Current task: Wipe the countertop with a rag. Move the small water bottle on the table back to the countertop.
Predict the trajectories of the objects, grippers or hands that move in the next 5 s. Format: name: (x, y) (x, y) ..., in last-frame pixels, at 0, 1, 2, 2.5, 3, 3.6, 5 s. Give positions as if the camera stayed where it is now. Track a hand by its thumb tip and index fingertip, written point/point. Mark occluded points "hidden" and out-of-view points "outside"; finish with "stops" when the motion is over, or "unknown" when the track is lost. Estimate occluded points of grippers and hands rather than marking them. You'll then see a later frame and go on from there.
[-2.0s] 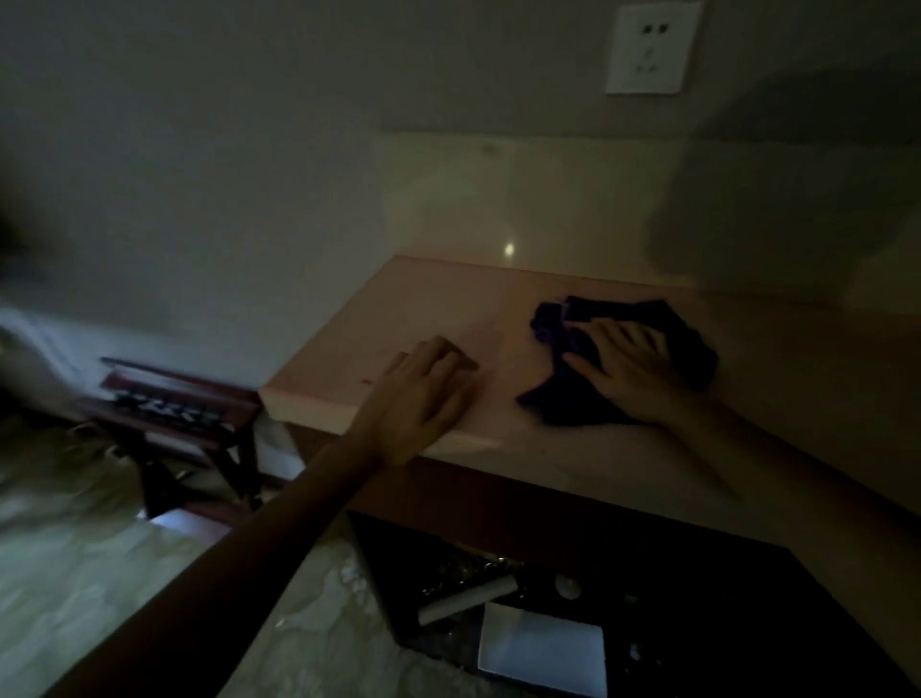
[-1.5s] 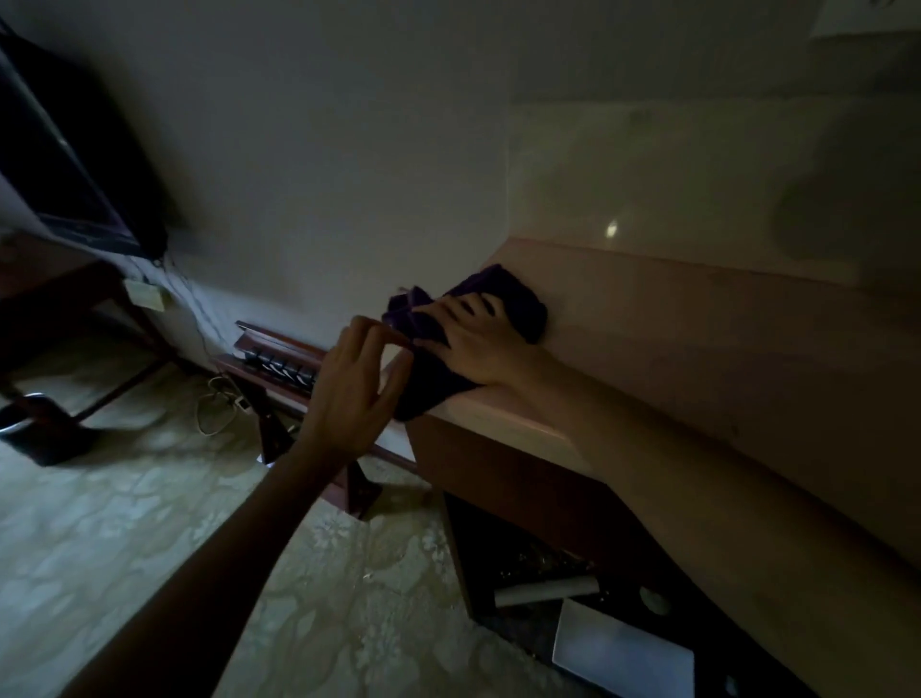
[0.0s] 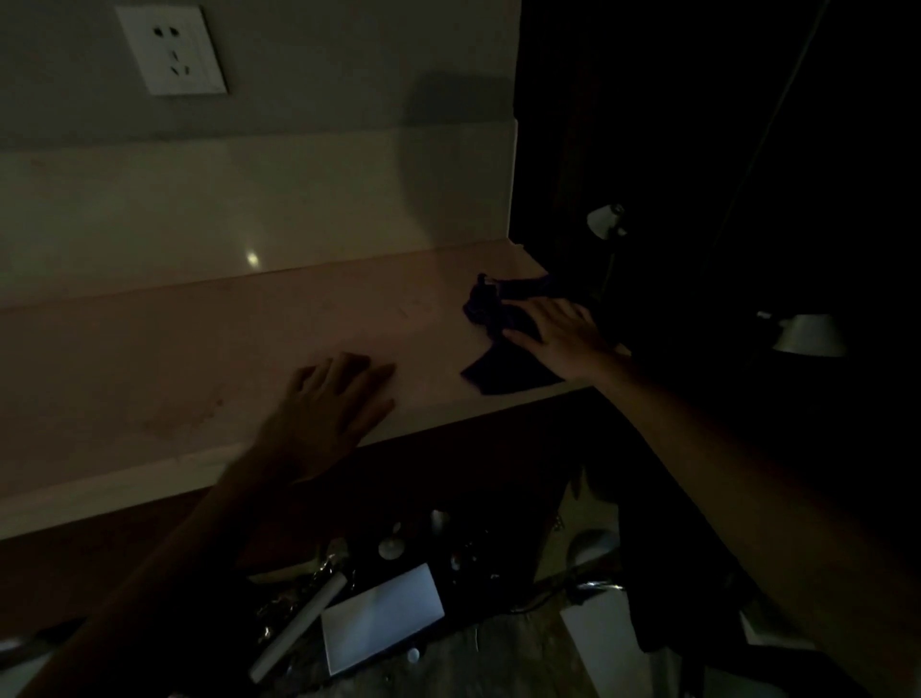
left hand: (381, 403)/(383, 372) outside unknown
right hand: (507, 328)/(508, 304) outside outside outside unknown

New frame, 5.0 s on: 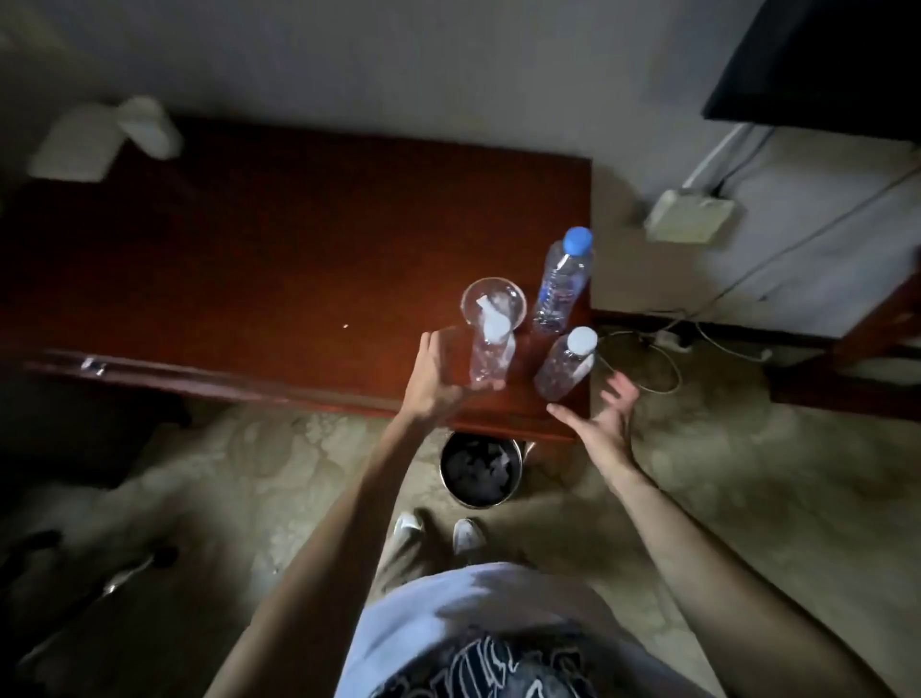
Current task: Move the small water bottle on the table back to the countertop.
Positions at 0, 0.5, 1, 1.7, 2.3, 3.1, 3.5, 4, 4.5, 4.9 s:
small clear bottle with white cap: (491, 354) (490, 347) (647, 444) outside outside outside outside outside outside outside
small clear bottle with white cap: (564, 366) (575, 380) (728, 565) outside outside outside outside outside outside outside
left hand: (507, 389)/(465, 336) (509, 369)/(499, 339) (664, 469)/(659, 443) outside outside outside outside outside outside outside
right hand: (545, 409)/(609, 377) (544, 395)/(579, 375) (708, 546)/(742, 557) outside outside outside outside outside outside outside

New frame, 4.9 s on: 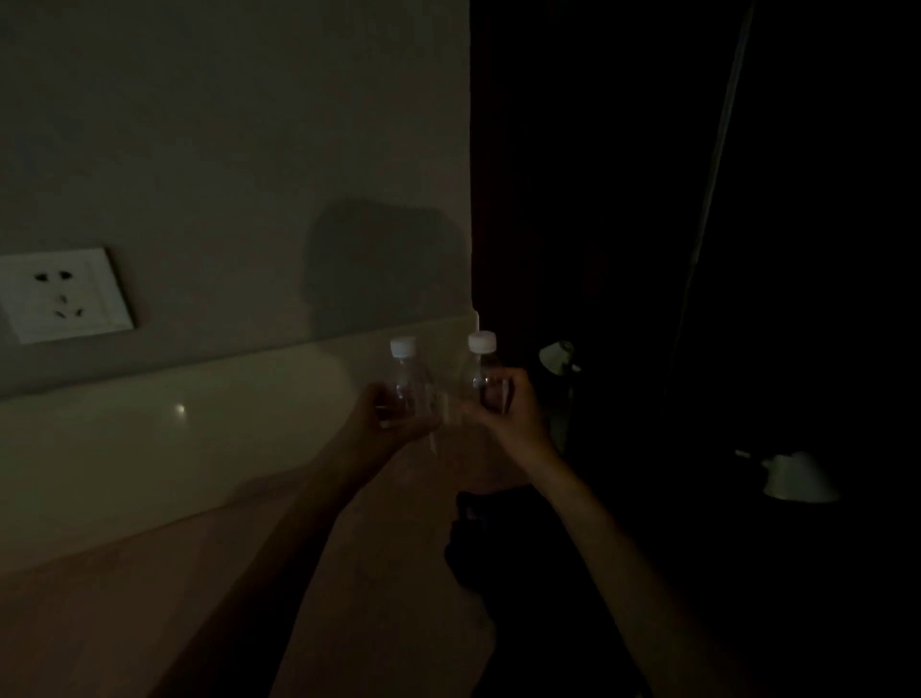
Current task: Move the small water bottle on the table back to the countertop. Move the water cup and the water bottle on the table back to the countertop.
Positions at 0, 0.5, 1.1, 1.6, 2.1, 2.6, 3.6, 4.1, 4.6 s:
small clear bottle with white cap: (484, 396) (468, 382) (469, 384) (469, 384) hidden hidden hidden hidden hidden
left hand: (432, 424)/(401, 408) (426, 411)/(407, 412) (428, 434)/(378, 412) outside unknown
right hand: (456, 405)/(485, 379) (449, 401)/(475, 378) (461, 412)/(490, 395) (340, 679)/(341, 650) outside unknown

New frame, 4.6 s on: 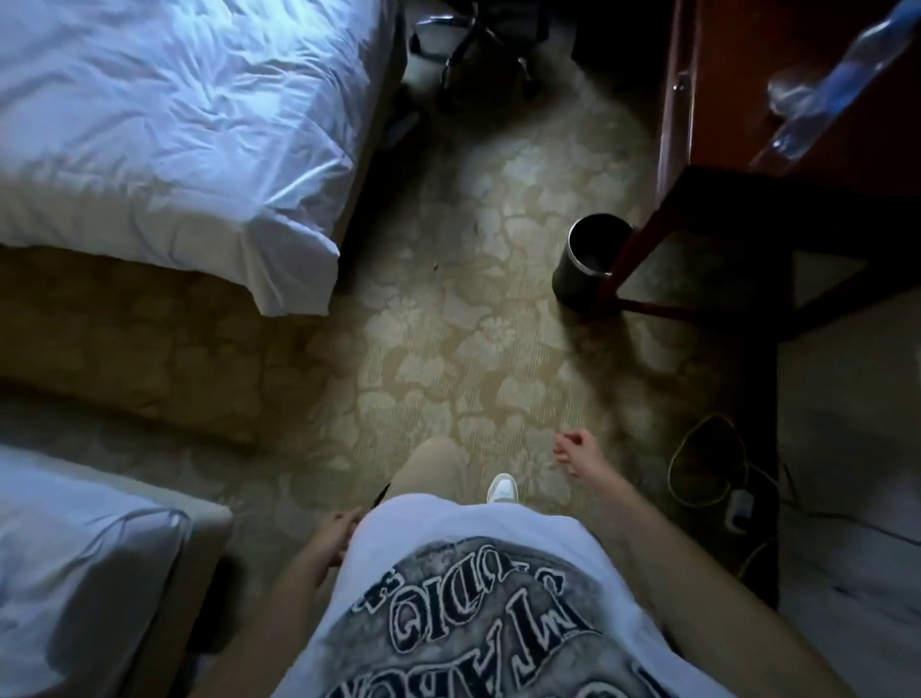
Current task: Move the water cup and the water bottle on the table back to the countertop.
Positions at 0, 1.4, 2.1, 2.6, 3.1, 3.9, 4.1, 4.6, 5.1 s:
tall water bottle with blue cap: (838, 89) (843, 114) (773, 128) (601, 189) (440, 357) outside outside outside hidden
clear plastic cup: (793, 95) (793, 95) (739, 135) (694, 169) (557, 338) outside outside outside hidden
left hand: (361, 517)/(365, 531) (790, 44)/(780, 65) unknown
right hand: (555, 439)/(558, 444) (816, 70)/(848, 120) (774, 108)/(773, 128) (625, 175)/(603, 206) (468, 346)/(443, 374) outside outside outside unknown

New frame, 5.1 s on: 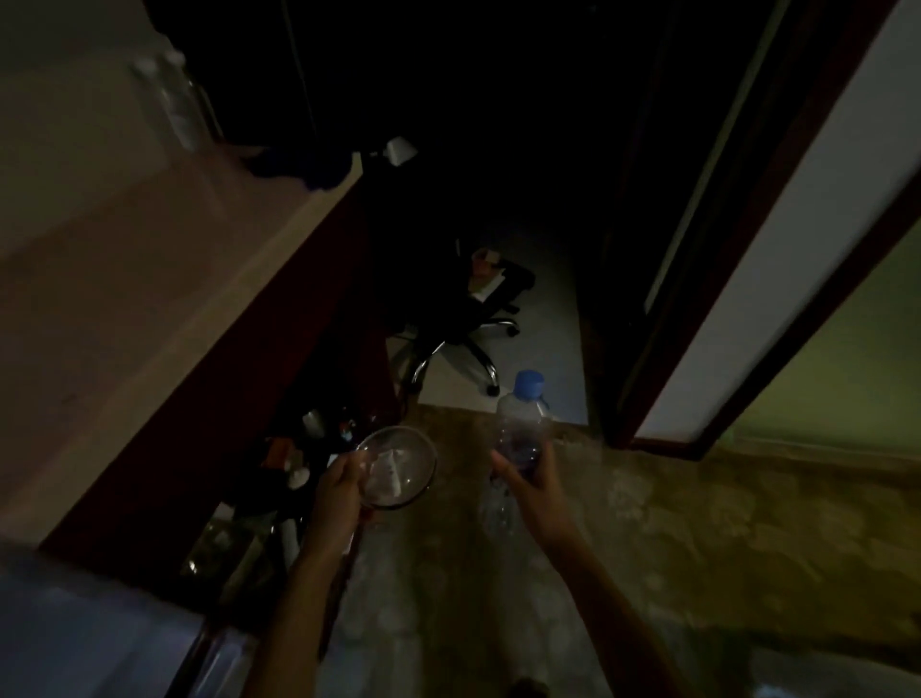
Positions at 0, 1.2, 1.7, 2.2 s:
tall water bottle with blue cap: (515, 452) (158, 105) (128, 117) (130, 116)
clear plastic cup: (393, 468) hidden hidden (127, 196)
right hand: (491, 459)/(511, 432) (146, 114)/(154, 100) (121, 126)/(128, 106) (132, 132)/(142, 105)

